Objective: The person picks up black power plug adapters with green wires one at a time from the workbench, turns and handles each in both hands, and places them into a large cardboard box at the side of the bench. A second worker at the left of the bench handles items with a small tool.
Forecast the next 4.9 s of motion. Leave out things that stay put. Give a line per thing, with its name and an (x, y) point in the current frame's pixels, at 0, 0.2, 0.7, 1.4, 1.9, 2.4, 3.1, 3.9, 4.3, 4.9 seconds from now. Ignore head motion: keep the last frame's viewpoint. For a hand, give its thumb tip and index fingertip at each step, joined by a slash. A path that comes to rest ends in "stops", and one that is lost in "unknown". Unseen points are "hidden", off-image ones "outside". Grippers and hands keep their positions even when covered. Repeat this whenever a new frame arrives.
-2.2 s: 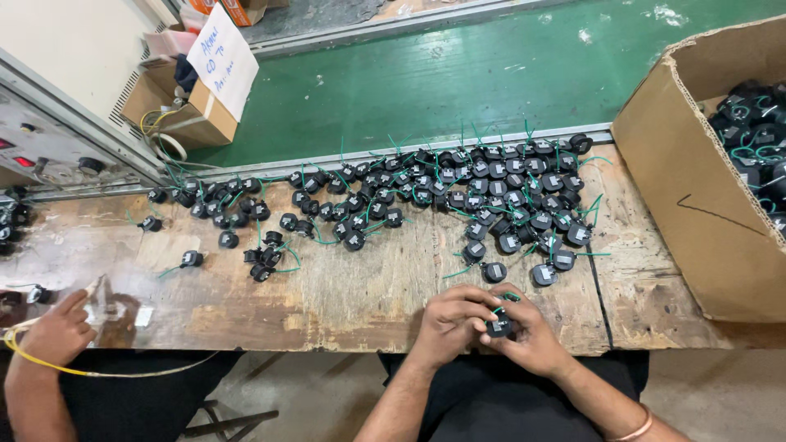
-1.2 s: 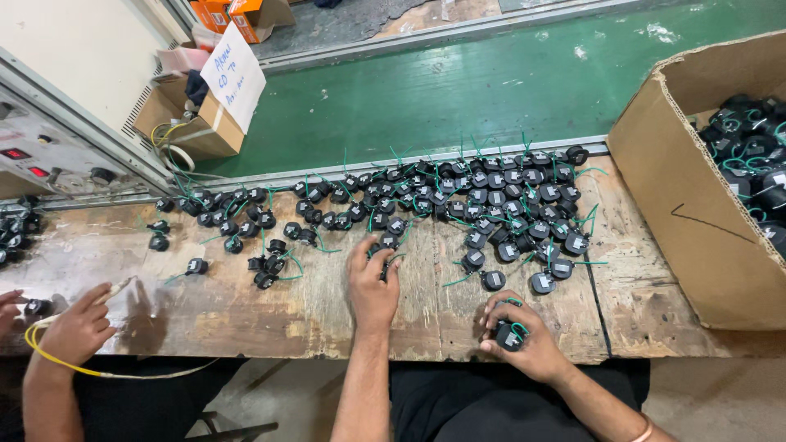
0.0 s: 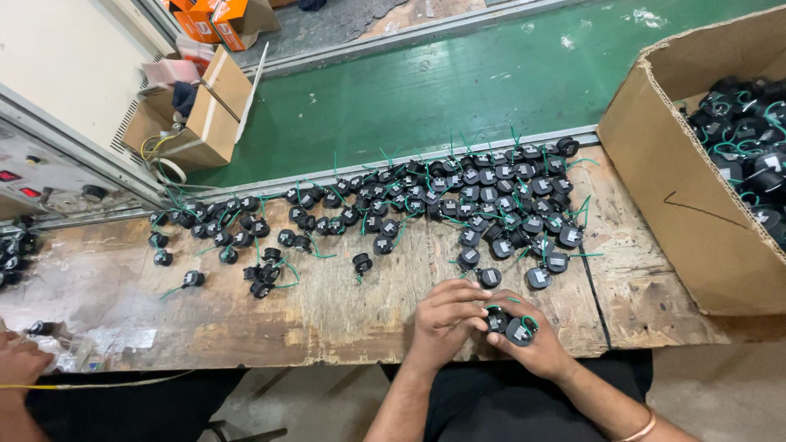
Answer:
bunch of black adapters with green wires: (519, 330) (517, 334) (520, 307) (522, 304) (529, 304) (526, 312) (691, 271) hidden hidden hidden
black adapter with green wire: (497, 322) (493, 328) (512, 300) (518, 292) (523, 295) (518, 307) hidden hidden hidden hidden
black adapter with green wire: (361, 262) (361, 262) (361, 262) (408, 290) (507, 319) (502, 332) hidden hidden hidden hidden
black adapter with green wire: (382, 244) (382, 244) (382, 244) (382, 244) (382, 244) (382, 244) (385, 266) (389, 288) (480, 323) (469, 328)
left hand: (488, 321)/(483, 312) (499, 318)/(478, 308) (363, 274)/(351, 253) (398, 282)/(392, 270) (505, 319)/(505, 299) (507, 317)/(486, 309) (404, 267)/(380, 239) (379, 278)/(360, 263) (472, 307)/(463, 293) (477, 327)/(461, 313)
right hand: (484, 338)/(483, 305) (483, 345)/(479, 311) (512, 316)/(497, 288) (519, 309)/(501, 278) (512, 314)/(500, 282) (508, 328)/(496, 296) (657, 264)/(683, 243) (506, 331)/(495, 304) (467, 344)/(455, 302) (461, 349)/(458, 320)

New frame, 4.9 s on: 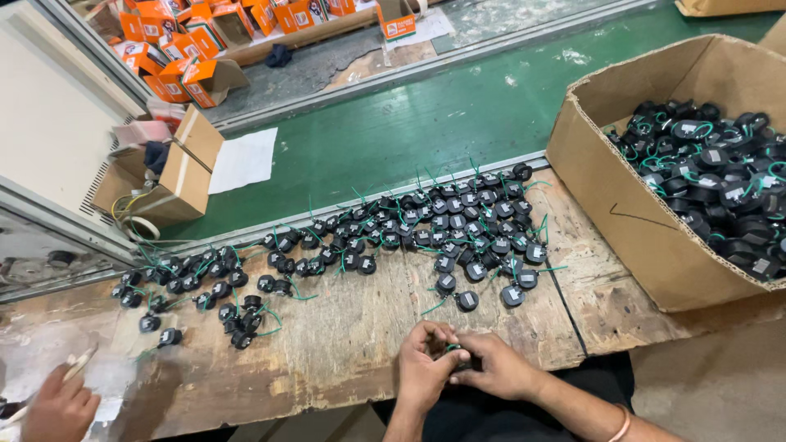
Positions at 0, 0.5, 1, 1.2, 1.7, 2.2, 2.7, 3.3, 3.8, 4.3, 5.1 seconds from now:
black adapter with green wire: (456, 354) (466, 357) (472, 355) (474, 346) hidden hidden hidden hidden hidden hidden hidden
black adapter with green wire: (350, 262) (350, 262) (347, 301) (393, 342) (469, 350) (471, 352) (475, 348) hidden hidden hidden hidden
black adapter with green wire: (366, 264) (366, 264) (366, 264) (366, 264) (366, 264) (366, 264) (375, 303) (469, 356) (469, 356) (476, 362) hidden
black adapter with green wire: hidden hidden hidden hidden hidden hidden hidden hidden hidden (385, 252) (486, 341)
left hand: (464, 352)/(447, 340) (367, 272)/(339, 262) (332, 292)/(318, 281) (372, 328)/(365, 317) (454, 349)/(441, 316) (385, 287)/(374, 270) (387, 305)/(377, 290) (464, 340)/(463, 330) (452, 342)/(440, 330) (391, 262)/(388, 249) (467, 321)/(476, 309)
right hand: (451, 377)/(445, 347) (455, 376)/(450, 354) (461, 370)/(450, 340) (458, 365)/(447, 325) (455, 371)/(449, 345) (463, 370)/(455, 344) (460, 357)/(447, 340) (452, 376)/(449, 340) (453, 375)/(457, 350) (452, 383)/(466, 363) (457, 351)/(454, 317)

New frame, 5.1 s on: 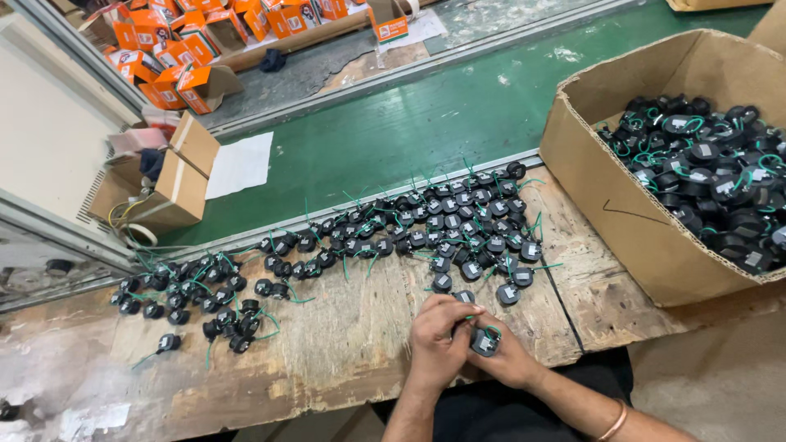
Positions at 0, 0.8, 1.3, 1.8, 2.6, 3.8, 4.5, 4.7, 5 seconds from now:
black adapter with green wire: (484, 340) (456, 366) (456, 369) (527, 336) hidden hidden hidden hidden hidden
black adapter with green wire: hidden hidden hidden hidden (320, 274) (473, 360) (474, 357) (473, 342) (477, 353)
black adapter with green wire: hidden hidden hidden hidden hidden hidden (338, 305) (376, 334) (457, 342)
left hand: (464, 320)/(473, 308) (449, 358)/(437, 351) (454, 356)/(441, 354) (373, 330)/(365, 320) (338, 279)/(321, 272) (476, 347)/(455, 337) (351, 299)/(339, 285) (397, 330)/(389, 322) (471, 337)/(463, 326)
right hand: (455, 351)/(451, 317) (453, 386)/(449, 351) (455, 391)/(448, 358) (536, 352)/(523, 319) (491, 361)/(481, 339) (463, 372)/(457, 349) (464, 370)/(454, 348) (458, 364)/(447, 326) (457, 369)/(451, 335)

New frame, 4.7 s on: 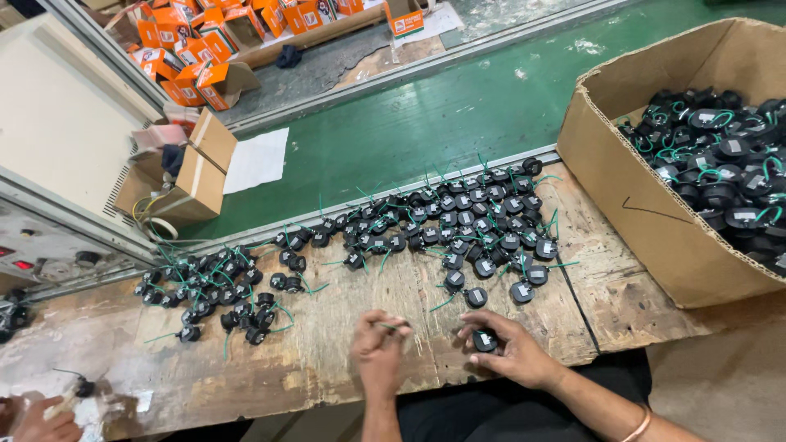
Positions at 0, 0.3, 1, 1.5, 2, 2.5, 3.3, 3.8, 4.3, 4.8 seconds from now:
black adapter with green wire: (388, 329) (469, 339) (478, 357) (486, 343) (492, 339) hidden hidden hidden hidden hidden
black adapter with green wire: (354, 260) (354, 260) (354, 260) (367, 281) (372, 289) (486, 351) (514, 337) (508, 347) (511, 342) (511, 350)
black adapter with green wire: hidden hidden hidden hidden hidden hidden hidden (361, 282) (402, 307) (488, 342)
left hand: (408, 326)/(401, 318) (484, 334)/(475, 323) (466, 345)/(451, 335) (380, 280)/(372, 271) (386, 287)/(374, 272) (481, 331)/(479, 320) (364, 254)/(344, 243) (373, 281)/(357, 275) (409, 304)/(409, 294) (478, 339)/(478, 329)
right hand: (469, 361)/(459, 322) (469, 366)/(463, 332) (475, 371)/(469, 343) (476, 358)/(463, 324) (477, 349)/(467, 333) (476, 369)/(471, 338) (483, 353)/(496, 341) (478, 360)/(487, 346) (477, 353)/(472, 320) (475, 361)/(476, 321)

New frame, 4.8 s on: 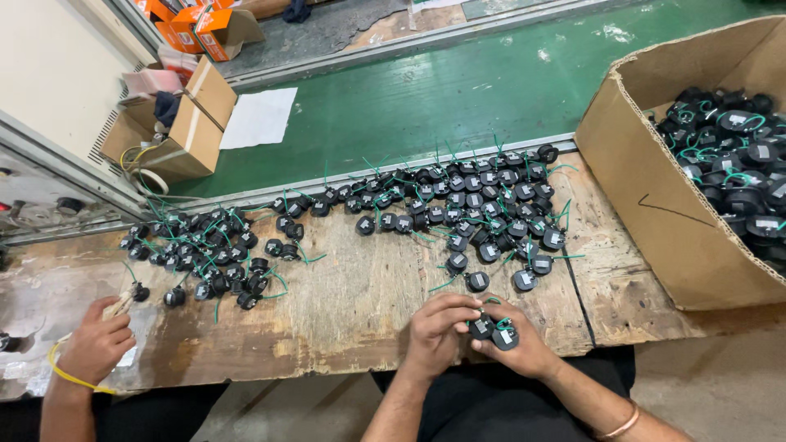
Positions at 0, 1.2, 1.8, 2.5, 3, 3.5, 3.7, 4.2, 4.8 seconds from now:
black adapter with green wire: (505, 336) (512, 331) (523, 314) (529, 315) hidden hidden hidden hidden hidden
black adapter with green wire: (481, 327) (487, 321) (502, 302) (509, 304) (515, 296) (516, 293) (518, 292) (508, 294) (502, 304)
black adapter with green wire: (365, 226) (377, 268) (487, 329) (489, 323) (494, 311) (495, 308) (497, 305) (487, 307) (476, 309)
black adapter with green wire: (387, 222) (387, 222) (387, 222) (387, 222) (386, 238) (388, 258) (369, 275) (486, 317) (482, 335)
left hand: (472, 323)/(474, 313) (398, 269)/(386, 265) (484, 310)/(481, 301) (396, 253)/(391, 244) (391, 248)/(378, 226) (393, 262)/(386, 245) (380, 273)/(366, 262) (470, 313)/(480, 308) (482, 319)/(461, 313)
right hand: (467, 344)/(471, 305) (478, 338)/(472, 312) (495, 318)/(483, 287) (501, 322)/(487, 296) (508, 309)/(492, 283) (509, 306)/(493, 279) (511, 303)/(495, 277) (493, 321)/(490, 278) (487, 331)/(485, 293)

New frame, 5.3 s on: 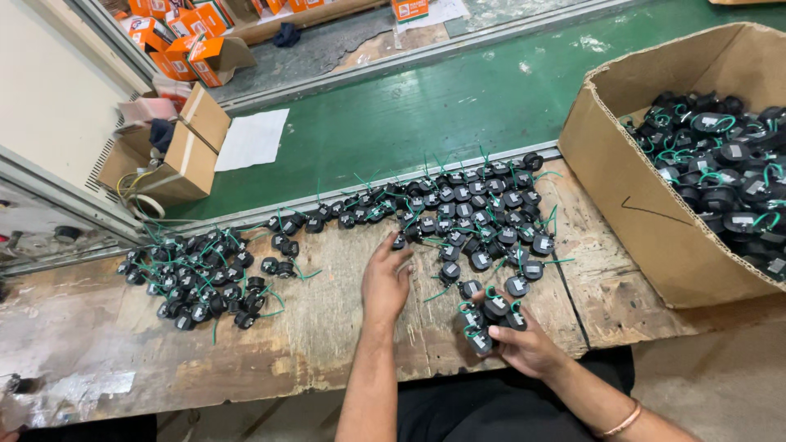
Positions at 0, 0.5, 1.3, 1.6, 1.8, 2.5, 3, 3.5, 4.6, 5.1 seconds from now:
black adapter with green wire: (399, 241) (386, 275) (397, 282) (397, 282) (397, 282) (397, 282) (401, 294) (469, 335) (482, 343) (483, 336)
black adapter with green wire: (414, 232) (404, 268) (482, 300) (485, 297) (479, 307) (684, 222) hidden hidden hidden hidden
black adapter with green wire: hidden hidden (449, 252) (449, 252) (449, 252) (449, 252) (449, 252) (449, 252) (414, 271) (468, 331)
left hand: (404, 265)/(403, 245) (404, 273)/(396, 264) (495, 302)/(485, 291) (469, 325)/(469, 314) (485, 327)/(470, 321) (391, 296)/(362, 275) (417, 299)/(395, 269) (463, 317)/(464, 309) (418, 271)/(419, 262) (465, 339)/(460, 330)
right hand: (488, 328)/(473, 292) (490, 330)/(471, 285) (487, 331)/(475, 282) (492, 328)/(475, 279) (488, 342)/(469, 286) (659, 271)/(693, 221) (707, 189)/(728, 153) (462, 361)/(452, 314) (476, 356)/(462, 324) (466, 353)/(464, 328)

